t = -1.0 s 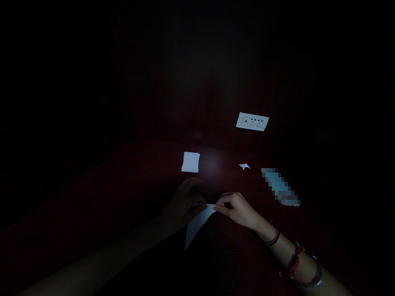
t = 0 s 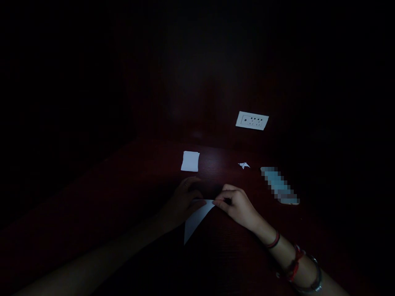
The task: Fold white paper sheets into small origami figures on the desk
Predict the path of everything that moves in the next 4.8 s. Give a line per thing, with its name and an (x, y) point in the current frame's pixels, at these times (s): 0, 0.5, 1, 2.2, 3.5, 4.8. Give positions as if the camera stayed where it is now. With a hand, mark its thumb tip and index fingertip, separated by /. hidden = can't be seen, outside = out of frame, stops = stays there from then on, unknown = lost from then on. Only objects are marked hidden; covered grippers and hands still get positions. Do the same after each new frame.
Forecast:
folded white paper sheet: (196, 217) (193, 219) (210, 208) stops
left hand: (202, 202)/(203, 202) (203, 203)/(202, 206) (204, 211)/(206, 196) (205, 220)/(210, 207) (203, 212)/(211, 206) (202, 212)/(211, 206)
right hand: (215, 202)/(214, 205) (213, 206)/(213, 202) (226, 200)/(223, 198) (223, 200)/(221, 194) (226, 202)/(222, 203) (227, 203)/(224, 202)

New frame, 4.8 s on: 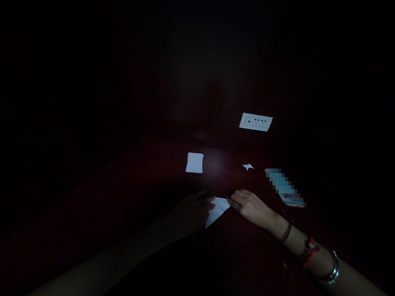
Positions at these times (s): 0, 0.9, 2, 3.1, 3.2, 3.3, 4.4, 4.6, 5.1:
folded white paper sheet: (215, 210) (217, 209) (216, 210) (217, 210) (217, 210) (216, 209) (221, 206) (224, 202) (225, 205)
left hand: (208, 214)/(217, 208) (208, 213)/(217, 207) (207, 214)/(218, 209) (207, 214)/(217, 208) (207, 214)/(217, 208) (207, 214)/(217, 209) (210, 207)/(211, 199) (212, 204)/(213, 203) (211, 202)/(216, 203)
right hand: (233, 205)/(230, 204) (243, 206)/(232, 203) (232, 205)/(220, 198) (248, 206)/(235, 203) (250, 205)/(238, 204) (250, 202)/(240, 202) (230, 209)/(226, 197) (231, 205)/(230, 202) (232, 199)/(228, 197)

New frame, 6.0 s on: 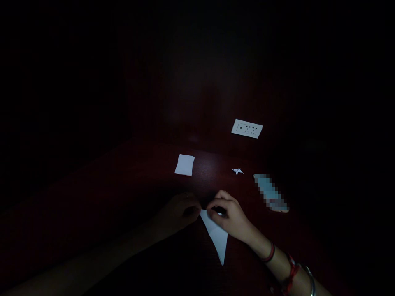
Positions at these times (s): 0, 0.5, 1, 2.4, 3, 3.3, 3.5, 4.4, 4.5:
folded white paper sheet: (217, 233) (211, 218) (218, 222) (215, 225) (211, 220) (210, 222) (209, 225) (206, 226) (206, 226)
left hand: (199, 210)/(202, 214) (193, 203)/(195, 208) (191, 201)/(193, 205) (200, 227)/(214, 214) (198, 226)/(211, 218) (199, 225)/(210, 221) (199, 228)/(209, 223) (200, 221)/(204, 219) (200, 222)/(206, 220)
right hand: (212, 212)/(207, 213) (230, 203)/(229, 207) (220, 209)/(220, 212) (217, 214)/(213, 214) (216, 215)/(209, 210) (217, 212)/(212, 202) (219, 210)/(216, 196) (215, 214)/(214, 202) (216, 216)/(215, 202)

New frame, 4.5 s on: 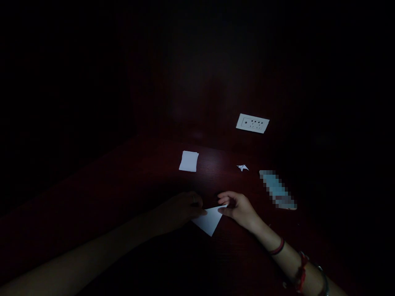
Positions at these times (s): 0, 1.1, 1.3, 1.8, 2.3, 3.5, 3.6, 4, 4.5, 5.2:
left hand: (202, 216)/(208, 215) (199, 214)/(207, 211) (200, 213)/(207, 210) (198, 217)/(211, 213) (198, 217)/(211, 215) (197, 218)/(209, 213) (197, 218)/(209, 213) (196, 217)/(211, 214) (198, 218)/(211, 214) (193, 217)/(210, 215)
right hand: (219, 211)/(218, 197) (220, 224)/(209, 223) (220, 225)/(209, 225) (220, 226)/(209, 226) (221, 228)/(210, 228) (222, 228)/(212, 228) (222, 228)/(212, 228) (221, 224)/(209, 216) (224, 220)/(207, 211) (233, 217)/(222, 217)

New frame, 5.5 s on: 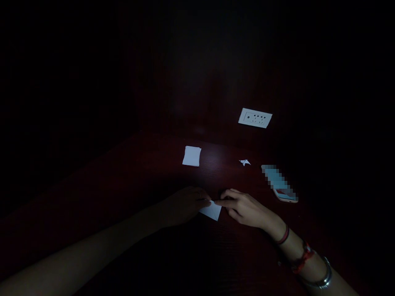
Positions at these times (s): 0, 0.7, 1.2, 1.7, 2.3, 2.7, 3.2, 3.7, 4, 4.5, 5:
folded white paper sheet: (212, 210) (211, 211) (210, 213) (213, 202) (214, 203) (215, 203) (216, 201) (217, 188) (213, 194) (213, 206) (213, 210)
left hand: (201, 208)/(214, 205) (207, 209)/(210, 206) (206, 207)/(209, 204) (209, 196)/(211, 199) (208, 197)/(210, 200) (208, 197)/(211, 201) (210, 199)/(213, 200) (206, 188)/(207, 179) (206, 187)/(204, 188) (209, 194)/(209, 192) (210, 191)/(213, 191)
right hand: (231, 208)/(216, 204) (219, 209)/(217, 206) (218, 207)/(215, 207) (222, 200)/(218, 201) (226, 202)/(225, 203) (223, 203)/(220, 199) (224, 202)/(221, 204) (228, 188)/(228, 194) (222, 200)/(219, 195) (220, 200)/(216, 192) (219, 198)/(218, 197)

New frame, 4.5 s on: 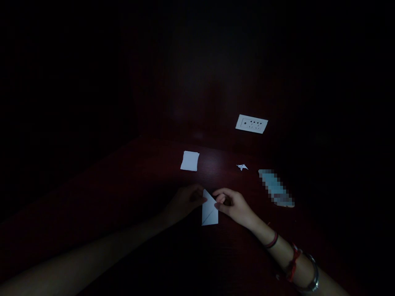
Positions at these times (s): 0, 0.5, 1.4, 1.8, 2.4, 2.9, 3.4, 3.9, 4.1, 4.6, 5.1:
left hand: (206, 199)/(206, 197) (207, 196)/(209, 195) (205, 212)/(209, 213) (204, 214)/(208, 212) (205, 212)/(207, 206) (205, 214)/(210, 210) (205, 214)/(211, 211) (205, 214)/(214, 210) (205, 213)/(214, 210) (204, 215)/(211, 212) (204, 217)/(213, 211)
right hand: (216, 204)/(213, 197) (216, 203)/(214, 202) (222, 201)/(220, 201) (219, 212)/(210, 207) (217, 217)/(211, 219) (218, 217)/(205, 214) (221, 216)/(209, 215) (225, 214)/(217, 213) (229, 216)/(220, 216) (221, 217)/(214, 210) (223, 216)/(220, 216)

